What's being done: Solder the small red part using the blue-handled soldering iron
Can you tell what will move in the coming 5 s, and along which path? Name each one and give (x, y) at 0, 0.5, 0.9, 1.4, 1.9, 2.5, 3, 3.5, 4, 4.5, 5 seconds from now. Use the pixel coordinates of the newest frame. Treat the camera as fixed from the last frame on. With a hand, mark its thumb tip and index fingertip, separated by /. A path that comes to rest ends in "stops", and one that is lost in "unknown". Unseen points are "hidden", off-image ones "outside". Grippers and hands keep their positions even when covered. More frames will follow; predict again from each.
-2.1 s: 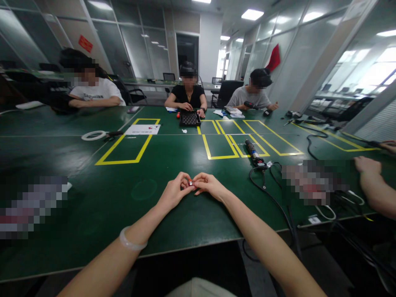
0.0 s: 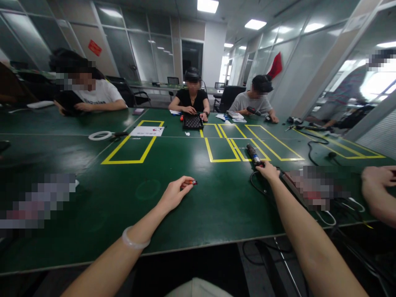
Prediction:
blue-handled corded soldering iron: (254, 155) (235, 161) (203, 168) (186, 167) (191, 167) (197, 167) (192, 165) stops
small red part: (192, 182) (192, 183) (191, 181) (185, 178) (188, 174) (189, 169) (193, 173) (195, 177) (197, 181) (197, 183) hidden
left hand: (192, 186)/(195, 182) (192, 185)/(195, 182) (191, 185)/(194, 181) (188, 182)/(190, 178) (189, 177)/(193, 173) (191, 170)/(192, 166) (194, 176)/(195, 170) (199, 182)/(201, 180) (195, 181)/(198, 179) (194, 180)/(198, 178) (196, 180)/(201, 179)
right hand: (257, 168)/(261, 163) (235, 172)/(239, 166) (203, 185)/(207, 174) (188, 189)/(192, 179) (194, 189)/(193, 178) (205, 182)/(201, 176) (202, 178)/(201, 177) (198, 180)/(201, 182) (199, 183)/(203, 185) (203, 177)/(203, 183) (206, 177)/(205, 180)

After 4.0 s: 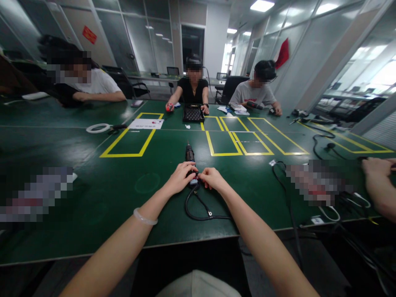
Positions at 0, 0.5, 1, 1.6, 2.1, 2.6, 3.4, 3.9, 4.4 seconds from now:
blue-handled corded soldering iron: (191, 158) (191, 159) (190, 158) (190, 158) (190, 158) (189, 160) (232, 153) (264, 150) (264, 152)
left hand: (195, 175)/(198, 173) (194, 174)/(198, 172) (196, 174)/(201, 173) (197, 176)/(202, 177) (197, 176)/(201, 177) (183, 160)/(188, 156) (183, 164)/(187, 165) (184, 165)/(188, 166) (185, 166)/(189, 167)
right hand: (199, 177)/(203, 179) (204, 171)/(203, 177) (206, 171)/(205, 174) (207, 172)/(205, 174) (206, 173)/(205, 174) (183, 185)/(187, 167) (237, 168)/(236, 157) (264, 163)/(265, 154) (272, 160)/(272, 158)

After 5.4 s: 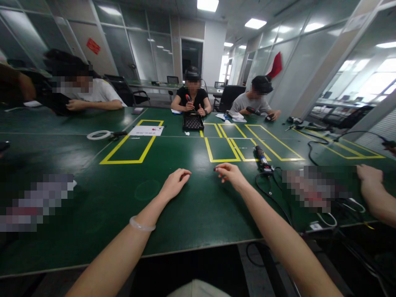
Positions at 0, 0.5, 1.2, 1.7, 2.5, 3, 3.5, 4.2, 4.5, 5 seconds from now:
blue-handled corded soldering iron: (260, 157) (260, 157) (260, 157) (260, 157) (260, 157) (260, 157) (260, 157) (260, 156) (257, 158) (221, 164)
small red part: (218, 170) (194, 179) (195, 179) (195, 179) (195, 180) (195, 178) (195, 178) (193, 177) (192, 176) (190, 175)
left hand: (189, 176)/(192, 175) (195, 182)/(196, 179) (195, 182)/(196, 179) (196, 182)/(196, 178) (197, 182)/(198, 181) (197, 181)/(198, 178) (197, 180)/(198, 178) (194, 178)/(195, 178) (193, 177)/(193, 177) (191, 176)/(192, 176)
right hand: (216, 169)/(217, 169) (196, 179)/(199, 177) (197, 179)/(198, 179) (198, 179)/(199, 178) (197, 180)/(198, 180) (199, 179)/(198, 178) (198, 179)/(199, 178) (259, 164)/(261, 157) (257, 167)/(261, 162) (225, 176)/(226, 167)

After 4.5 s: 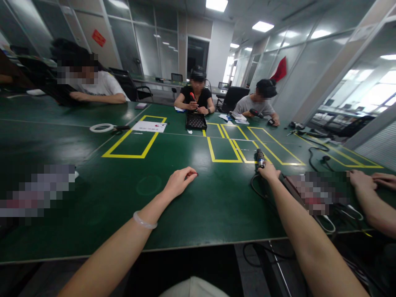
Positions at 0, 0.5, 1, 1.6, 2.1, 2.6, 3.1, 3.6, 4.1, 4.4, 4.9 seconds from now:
blue-handled corded soldering iron: (260, 160) (225, 164) (193, 164) (192, 166) (194, 166) stops
small red part: (196, 174) (194, 173) (192, 170) (192, 173) (192, 170) (197, 174) (197, 174) (198, 177) (200, 180) stops
left hand: (197, 175)/(197, 175) (195, 174)/(196, 174) (192, 171)/(194, 171) (192, 170)/(193, 168) (193, 170)/(193, 168) (200, 176)/(201, 173) (198, 176)/(201, 173) (195, 179)/(200, 176) (197, 181)/(200, 180) stops
right hand: (260, 169)/(263, 164) (227, 175)/(229, 167) (192, 183)/(195, 173) (194, 184)/(194, 176) (198, 178)/(196, 175) (203, 172)/(199, 175) (202, 176)/(201, 174) (203, 180)/(204, 177) (203, 183)/(205, 181) (202, 184)/(204, 182) (203, 181)/(204, 181)

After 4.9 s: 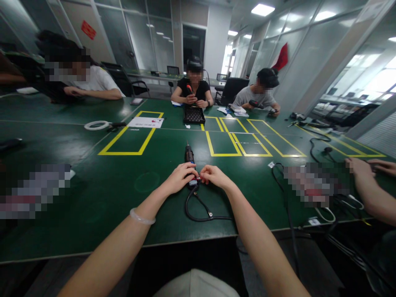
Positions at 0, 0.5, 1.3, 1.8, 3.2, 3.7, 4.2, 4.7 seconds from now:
blue-handled corded soldering iron: (191, 159) (188, 159) (198, 161) (223, 158) (256, 155) stops
small red part: (198, 178) (196, 177) hidden hidden hidden (216, 161) (189, 167) (191, 167)
left hand: (194, 176)/(198, 178) (191, 176)/(197, 178) (183, 167)/(190, 168) (185, 168)/(191, 169) (189, 171)/(193, 173) (195, 174)/(199, 170) (192, 170)/(194, 166) (192, 171)/(193, 168)
right hand: (201, 176)/(201, 176) (190, 183)/(197, 178) (209, 175)/(209, 173) (233, 170)/(232, 167) (265, 163)/(264, 163) (216, 162)/(215, 161) (194, 166)/(195, 167) (195, 167)/(196, 168)

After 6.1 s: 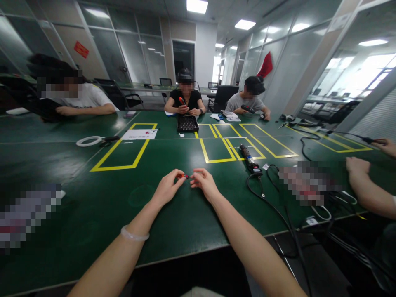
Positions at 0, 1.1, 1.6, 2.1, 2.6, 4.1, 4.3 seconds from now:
blue-handled corded soldering iron: (249, 159) (222, 163) (177, 170) (175, 173) (178, 173) stops
small red part: (184, 176) (181, 177) (176, 175) (175, 175) (180, 177) (187, 186) (187, 186)
left hand: (185, 178)/(185, 177) (182, 179)/(184, 178) (179, 176)/(181, 173) (179, 175)/(182, 173) (182, 176)/(185, 175) (185, 187)/(189, 185) (186, 187)/(189, 185)
right hand: (194, 174)/(195, 172) (224, 175)/(226, 168) (178, 193)/(183, 181) (189, 185)/(184, 182) (190, 183)/(186, 182) (190, 188)/(193, 187) (189, 189)/(193, 189)

